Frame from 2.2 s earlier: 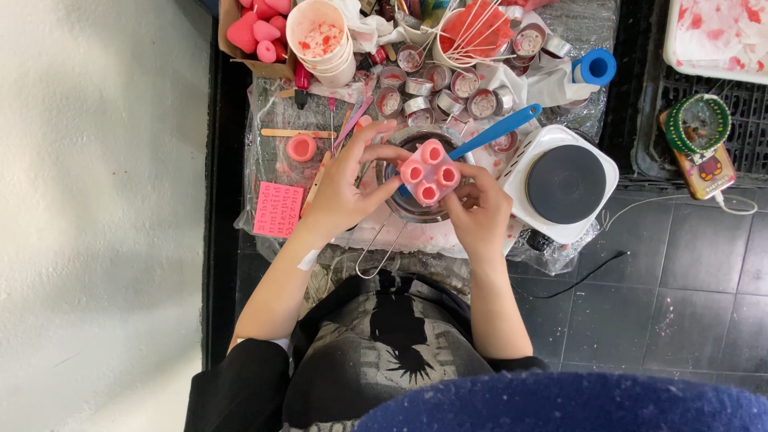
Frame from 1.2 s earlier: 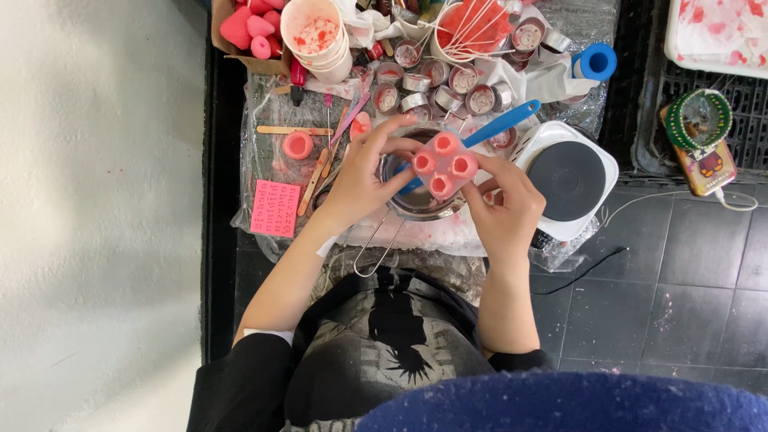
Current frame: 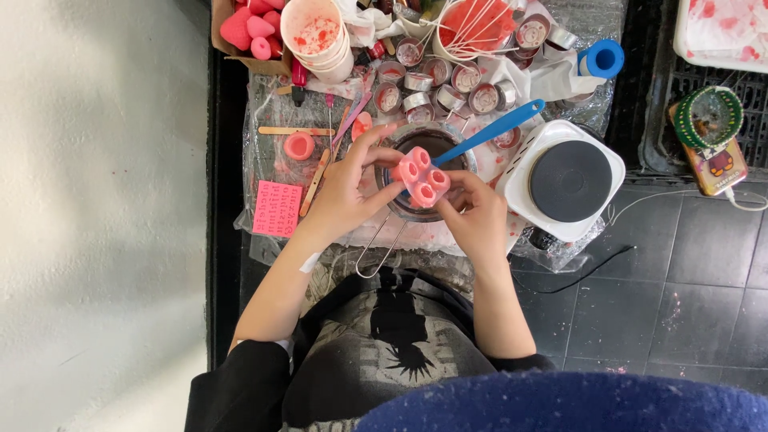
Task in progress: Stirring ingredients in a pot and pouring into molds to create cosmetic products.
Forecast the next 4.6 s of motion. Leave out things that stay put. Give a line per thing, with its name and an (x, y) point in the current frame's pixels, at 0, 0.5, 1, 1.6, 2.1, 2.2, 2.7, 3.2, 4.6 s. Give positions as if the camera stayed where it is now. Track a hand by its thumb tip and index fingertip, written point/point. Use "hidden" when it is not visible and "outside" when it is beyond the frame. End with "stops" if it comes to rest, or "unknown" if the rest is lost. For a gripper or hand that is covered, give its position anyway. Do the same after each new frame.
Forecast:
left hand: (405, 189)/(392, 124) (402, 193)/(390, 132) (401, 181)/(393, 128) (411, 185)/(406, 128) (414, 189)/(408, 134) (414, 191)/(406, 136) (410, 203)/(400, 148) (408, 204)/(398, 149) (413, 194)/(400, 140)
right hand: (435, 196)/(442, 177) (441, 183)/(446, 162) (450, 176)/(457, 156) (452, 185)/(465, 163) (452, 189)/(463, 169) (453, 193)/(461, 171) (445, 203)/(444, 179) (449, 196)/(445, 169) (447, 194)/(457, 175)

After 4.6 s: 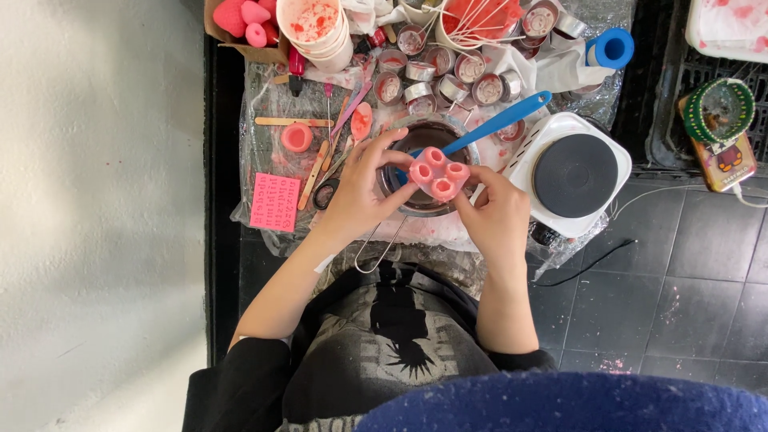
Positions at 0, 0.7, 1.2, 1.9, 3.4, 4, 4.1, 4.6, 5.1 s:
pink four-cavity silicone mold: (438, 174) (438, 167) (444, 161) (439, 163) (431, 160) (421, 164) (419, 162) (432, 163) (424, 159)
left hand: (416, 188)/(404, 133) (410, 184)/(404, 141) (415, 165)/(411, 120) (425, 177)/(408, 118) (412, 169)/(395, 112) (397, 175)/(387, 116) (396, 174)/(388, 114) (412, 174)/(401, 112) (404, 169)/(395, 113)
right hand: (451, 189)/(462, 169) (457, 178)/(463, 152) (467, 172)/(478, 154) (450, 177)/(456, 161) (442, 181)/(453, 164) (429, 180)/(439, 170) (429, 180)/(442, 169) (449, 180)/(462, 168) (435, 182)/(446, 164)

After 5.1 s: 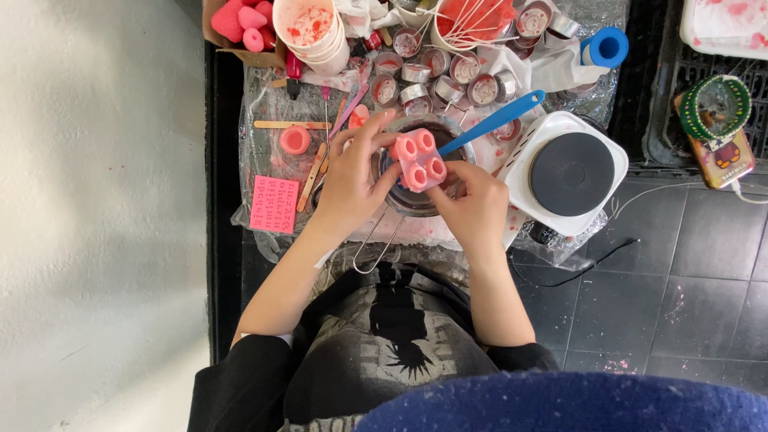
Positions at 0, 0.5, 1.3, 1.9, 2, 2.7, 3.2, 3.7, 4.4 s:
pink four-cavity silicone mold: (419, 160) (422, 163) (418, 161) (421, 152) (422, 153) (432, 160) (418, 156) (411, 144) (415, 141)
left hand: (399, 170)/(389, 114) (405, 176)/(388, 118) (400, 173)/(380, 113) (403, 162)/(395, 133) (405, 162)/(398, 133) (415, 175)/(405, 149) (402, 171)/(399, 137) (396, 158)/(400, 122) (401, 156)/(416, 130)
right hand: (430, 182)/(441, 164) (441, 181)/(448, 164) (437, 179)/(444, 162) (449, 168)/(455, 144) (445, 170)/(456, 150) (450, 178)/(461, 162) (436, 179)/(442, 159) (444, 176)/(453, 161) (460, 167)/(469, 155)

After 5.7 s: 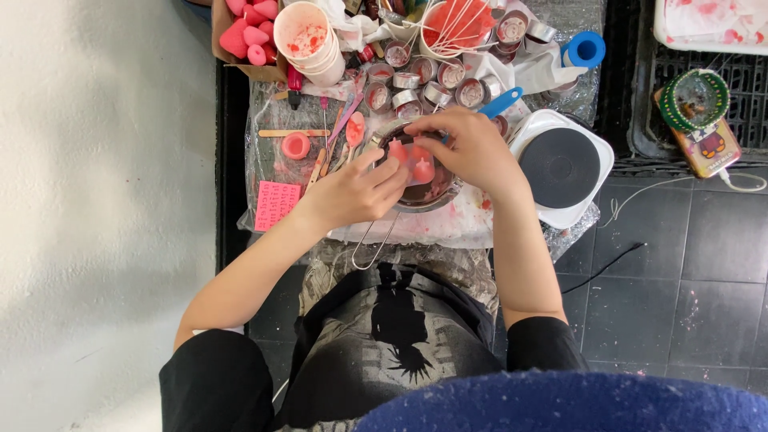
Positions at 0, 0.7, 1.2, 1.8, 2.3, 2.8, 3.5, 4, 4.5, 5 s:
pink four-cavity silicone mold: (410, 162) (415, 157) (411, 171) (405, 149) (410, 150) (409, 141) (417, 143) (405, 156) (407, 158) (382, 155)
left hand: (388, 184)/(393, 175) (386, 182)/(395, 161) (396, 168)/(394, 164) (381, 131)/(391, 147) (382, 128)/(397, 137) (380, 122)/(394, 128) (382, 126)/(400, 133) (376, 150)/(392, 145) (384, 160)/(397, 151) (357, 156)/(373, 147)
right hand: (420, 142)/(411, 127) (422, 148)/(421, 132) (412, 156)/(420, 138) (449, 128)/(426, 123) (456, 136)/(434, 125) (456, 147)/(444, 120) (455, 148)/(448, 124) (447, 152)/(435, 131) (438, 149)/(438, 141) (440, 152)/(437, 144)

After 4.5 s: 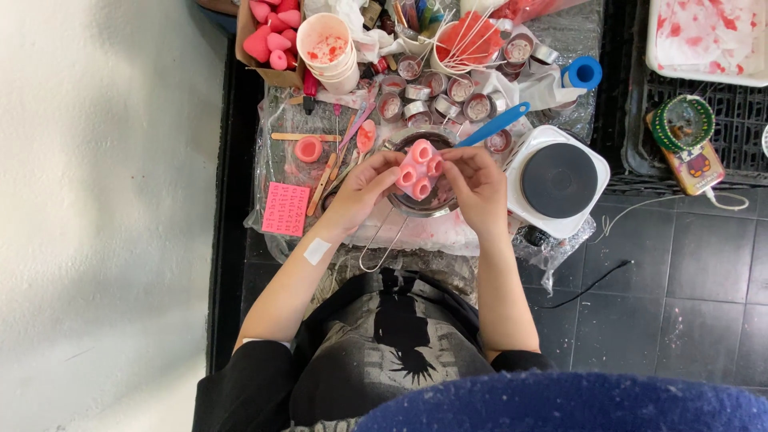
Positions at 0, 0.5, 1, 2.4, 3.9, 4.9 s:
pink four-cavity silicone mold: (419, 169) (396, 165) (353, 167) hidden (278, 201) (278, 201)
small round pink silicone mold: (308, 149) (308, 149) (308, 149) (309, 150) (434, 179) (421, 170)
left hand: (395, 171)/(407, 163) (369, 166)/(384, 159) (330, 169)/(343, 158) (320, 165)/(306, 120) (419, 209)/(406, 178) (406, 185)/(408, 155)
right hand: (447, 163)/(447, 156) (449, 166)/(448, 158) (444, 166)/(445, 162) (431, 181)/(438, 174) (427, 198)/(439, 160) (414, 188)/(424, 153)

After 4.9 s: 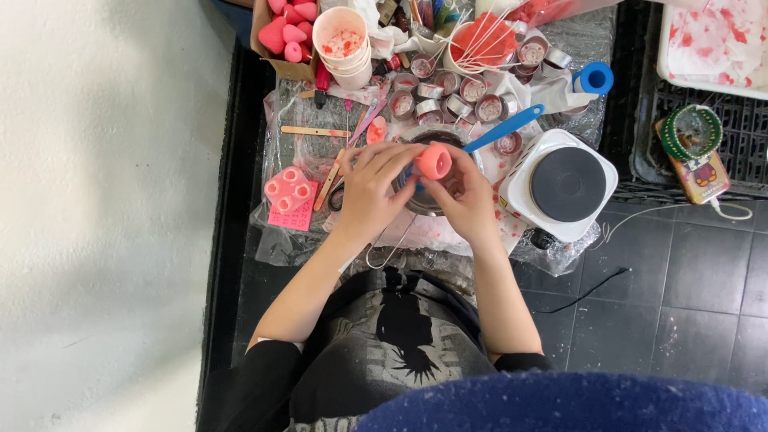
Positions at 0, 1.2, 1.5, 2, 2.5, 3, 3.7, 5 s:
small round pink silicone mold: (433, 162) (458, 170) (432, 166) (430, 165) (447, 153) (447, 162) (458, 170) (437, 156)
left hand: (416, 177)/(420, 147) (417, 192)/(416, 169) (429, 196)/(419, 155) (419, 180)/(418, 147) (435, 180)/(437, 134) (434, 188)/(431, 146) (415, 196)/(412, 158) (426, 165)/(439, 136)
right hand: (423, 181)/(435, 147) (452, 186)/(470, 162) (436, 186)/(433, 158) (432, 177)/(437, 149) (458, 165)/(464, 140) (456, 177)/(465, 151) (468, 182)/(472, 158) (456, 159)/(450, 138)

